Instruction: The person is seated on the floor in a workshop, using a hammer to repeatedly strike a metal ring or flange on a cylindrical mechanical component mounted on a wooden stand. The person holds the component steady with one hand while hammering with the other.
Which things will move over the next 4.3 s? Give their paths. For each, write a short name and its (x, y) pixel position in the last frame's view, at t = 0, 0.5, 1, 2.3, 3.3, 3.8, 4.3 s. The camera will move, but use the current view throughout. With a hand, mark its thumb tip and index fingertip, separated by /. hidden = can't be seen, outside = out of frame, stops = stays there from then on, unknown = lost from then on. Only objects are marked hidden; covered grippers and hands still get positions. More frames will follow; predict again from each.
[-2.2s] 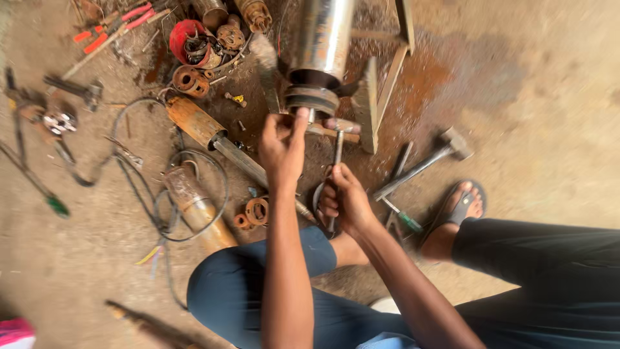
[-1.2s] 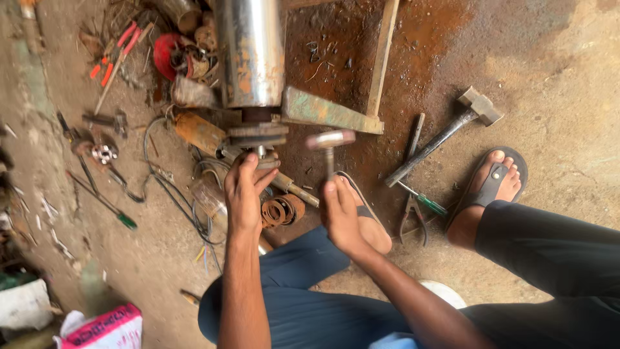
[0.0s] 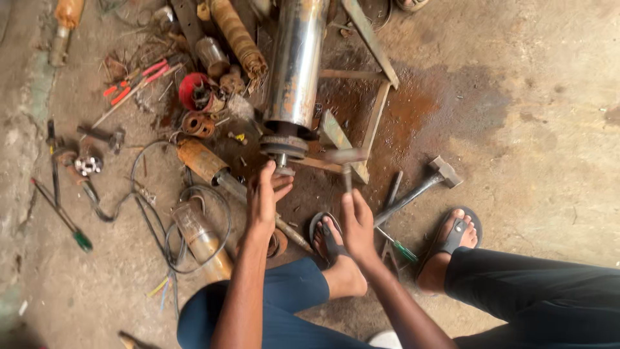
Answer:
small mallet with red tips and metal handle: (347, 174) (351, 170) (301, 146) (309, 142) (345, 150) (329, 159) (359, 152)
round metal flange disc on motor shaft: (281, 172) (279, 167) (278, 159) (308, 154) (308, 169) (302, 163) (292, 167)
left hand: (269, 159)/(283, 161) (267, 158)/(280, 162) (254, 159)/(274, 152) (281, 168)/(304, 154) (273, 170)/(300, 154) (274, 167)/(298, 153) (271, 161)/(299, 157)
right hand: (341, 191)/(338, 197) (344, 188)/(337, 199) (318, 177)/(323, 182) (327, 182)/(325, 179) (358, 192)/(354, 187) (352, 192)/(356, 193) (363, 188)/(371, 195)

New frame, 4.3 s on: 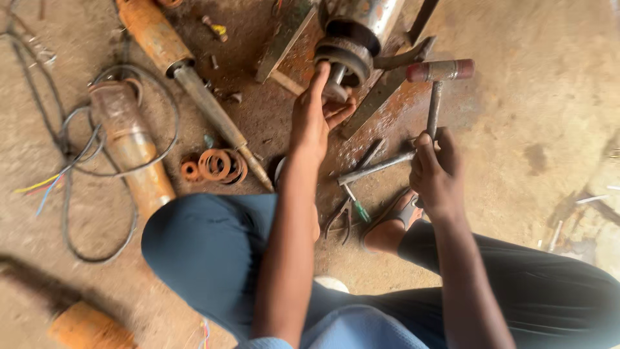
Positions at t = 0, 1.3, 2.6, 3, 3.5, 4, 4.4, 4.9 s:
small mallet with red tips and metal handle: (436, 99) (420, 96) (373, 115) (414, 114) (370, 115) (377, 107) (392, 113) (361, 108)
round metal flange disc on motor shaft: (332, 91) (328, 84) (325, 86) (324, 98) (323, 84) (324, 82) (321, 89) (318, 81)
left hand: (320, 73)/(337, 83) (352, 88)/(316, 66) (309, 76)/(316, 78) (307, 75)/(317, 78) (306, 71)/(317, 73) (303, 73)/(313, 73) (305, 73)/(313, 72) (304, 68)/(312, 69)
right hand: (424, 139)/(424, 149) (412, 135)/(411, 143) (376, 156)/(372, 151) (394, 145)/(391, 150) (377, 156)/(374, 161) (379, 149)/(385, 145) (380, 141)/(378, 143) (372, 149)/(370, 151)

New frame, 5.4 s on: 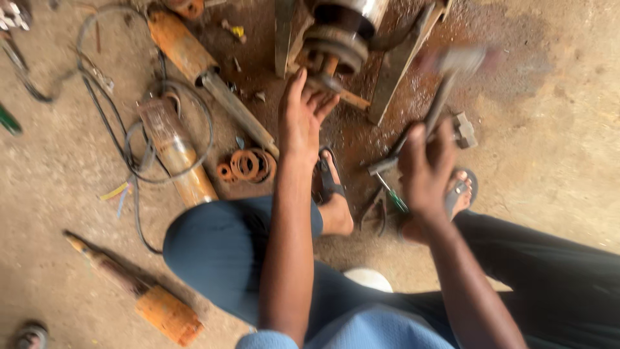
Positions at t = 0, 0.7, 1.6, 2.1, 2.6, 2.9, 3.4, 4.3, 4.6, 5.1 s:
small mallet with red tips and metal handle: (444, 89) (354, 161) (441, 112) (454, 117) (355, 114) (364, 117) (429, 111) (398, 112) (376, 126) (358, 105)
round metal flange disc on motor shaft: (324, 82) (321, 91) (312, 104) (317, 100) (316, 102) (316, 104) (321, 94) (314, 94) (318, 97) (316, 92)
left hand: (299, 70)/(314, 69) (304, 79)/(308, 74) (279, 95)/(301, 92) (270, 92)/(302, 90) (273, 90)/(306, 89) (273, 90)/(306, 87) (272, 89)/(305, 91) (285, 84)/(309, 88) (308, 81)/(310, 79) (283, 83)/(308, 80)
right hand: (417, 135)/(418, 140) (356, 172)/(357, 180) (411, 144)/(396, 152) (416, 143)/(406, 143) (370, 146)/(375, 153) (375, 149)/(381, 158) (397, 143)/(394, 152) (387, 153)/(382, 163) (376, 154)/(375, 163) (369, 140)/(376, 149)

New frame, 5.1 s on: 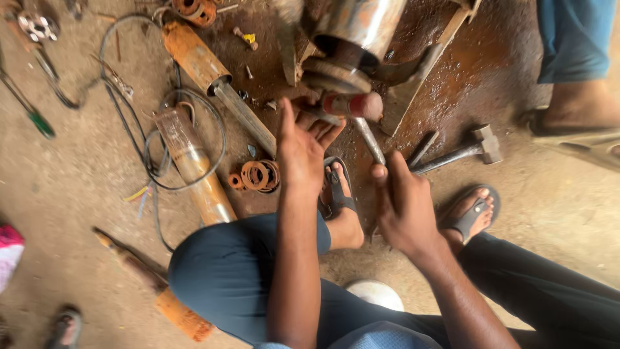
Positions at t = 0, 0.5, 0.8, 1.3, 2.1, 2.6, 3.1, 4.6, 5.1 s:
small mallet with red tips and metal handle: (364, 130) (352, 129) (390, 127) (394, 137) (384, 145) (393, 153) (499, 147) (422, 129) (462, 133)
round metal flange disc on motor shaft: (320, 113) (326, 111) (324, 115) (324, 120) (328, 122) (334, 114) (330, 104) (332, 112) (333, 111)
left hand: (282, 107)/(312, 99) (268, 109)/(314, 97) (265, 115)/(312, 101) (273, 112)/(312, 102) (313, 110)/(320, 101) (285, 103)/(314, 91) (287, 103)/(310, 92) (278, 105)/(310, 97) (281, 108)/(315, 97)
right hand: (375, 169)/(384, 178) (375, 183)/(371, 185) (398, 184)/(392, 194) (383, 185)/(382, 196) (381, 189)/(376, 204) (394, 193)/(386, 202) (421, 193)/(403, 203) (422, 178)/(410, 189) (412, 194)/(404, 196)

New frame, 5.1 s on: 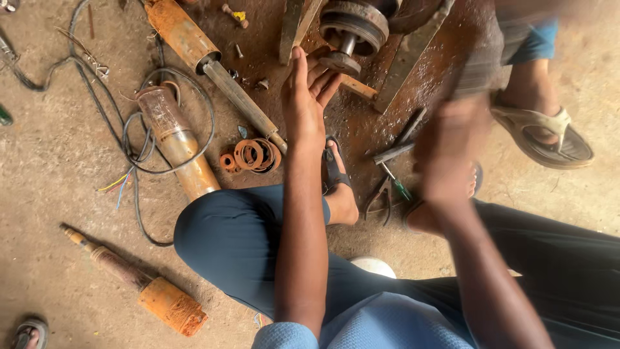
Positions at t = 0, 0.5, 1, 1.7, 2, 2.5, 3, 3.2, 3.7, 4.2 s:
small mallet with red tips and metal handle: (480, 53) (451, 81) (430, 51) (486, 43) (435, 58) (436, 61) (448, 78) (479, 56) (488, 57) (395, 73)
left hand: (293, 56)/(318, 55) (346, 55)/(347, 70) (275, 55)/(287, 47) (275, 61)/(306, 50) (280, 57)/(307, 45) (284, 58)/(313, 49) (334, 51)/(344, 61) (336, 51)/(343, 62) (361, 63)/(347, 62) (271, 60)/(298, 52)
right hand: (435, 115)/(420, 128) (448, 127)/(437, 146) (410, 119)/(404, 123) (453, 115)/(438, 121) (433, 113)/(426, 122) (408, 111)/(405, 127) (440, 131)/(437, 147) (460, 114)/(449, 132) (461, 120)/(453, 138) (428, 111)/(429, 121)

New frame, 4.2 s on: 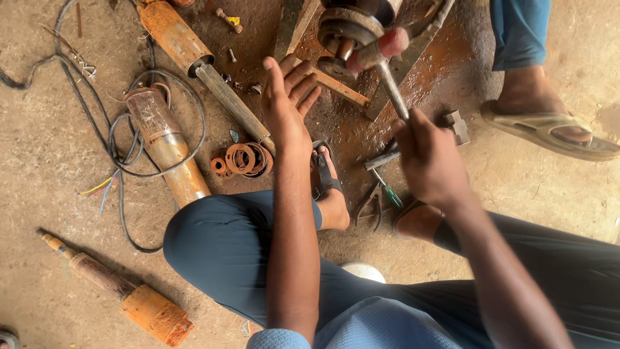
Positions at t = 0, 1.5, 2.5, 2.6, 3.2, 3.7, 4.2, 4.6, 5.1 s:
small mallet with red tips and metal handle: (388, 80) (438, 74) (504, 55) (371, 85) (495, 48) (523, 51) (405, 75) (424, 85) (379, 80)
round metal flange disc on motor shaft: (336, 68) (329, 74) (335, 70) (335, 70) (335, 73) (338, 67) (329, 81) (333, 83) (332, 74)
left hand: (266, 66)/(291, 60) (334, 65)/(332, 77) (270, 71)/(302, 63) (271, 64)/(307, 57) (328, 70)/(326, 67) (260, 66)/(286, 58) (295, 64)/(331, 72) (351, 75)/(337, 71) (265, 66)/(287, 59)
right hand: (421, 116)/(420, 126) (434, 130)/(428, 145) (427, 102)/(415, 124) (397, 134)/(398, 141) (470, 113)/(451, 126) (444, 94)/(432, 97) (408, 121)/(411, 130) (420, 131)/(414, 149) (405, 125)/(412, 136)

